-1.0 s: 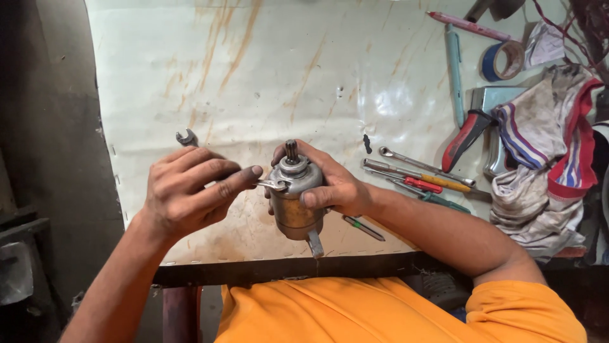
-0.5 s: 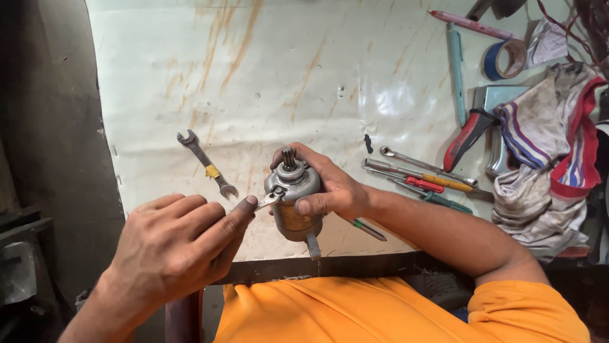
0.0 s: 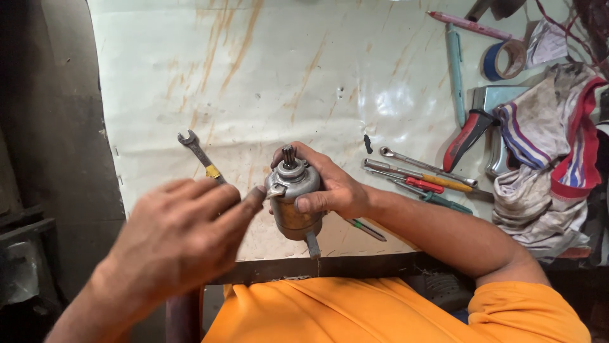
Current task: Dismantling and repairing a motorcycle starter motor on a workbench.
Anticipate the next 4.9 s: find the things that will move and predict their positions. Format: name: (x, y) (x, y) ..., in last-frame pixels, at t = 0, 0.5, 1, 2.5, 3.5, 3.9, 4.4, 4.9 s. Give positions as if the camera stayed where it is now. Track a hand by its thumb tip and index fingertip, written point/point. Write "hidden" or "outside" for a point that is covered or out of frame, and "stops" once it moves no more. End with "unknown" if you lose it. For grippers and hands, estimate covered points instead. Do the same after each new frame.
small silver open-end wrench: (266, 195) (239, 163) (257, 205) (270, 182) (272, 199) (259, 198) (235, 180) (256, 211)
left hand: (243, 220)/(255, 198) (236, 165)/(240, 148) (245, 222)/(250, 205) (257, 173)/(274, 163) (243, 235)/(258, 201) (239, 197)/(260, 192) (225, 181)/(237, 172) (241, 229)/(249, 210)

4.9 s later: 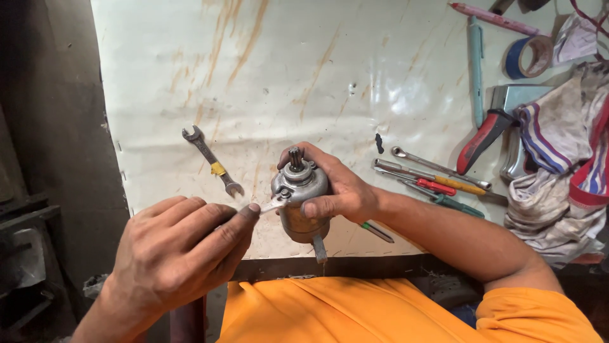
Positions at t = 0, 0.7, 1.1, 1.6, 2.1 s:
small silver open-end wrench: (264, 210) (278, 195) (251, 177) (266, 204) (271, 198)
left hand: (248, 228)/(257, 210) (253, 229)/(250, 212) (243, 185)/(254, 177) (253, 226)/(256, 208) (242, 223)/(254, 207)

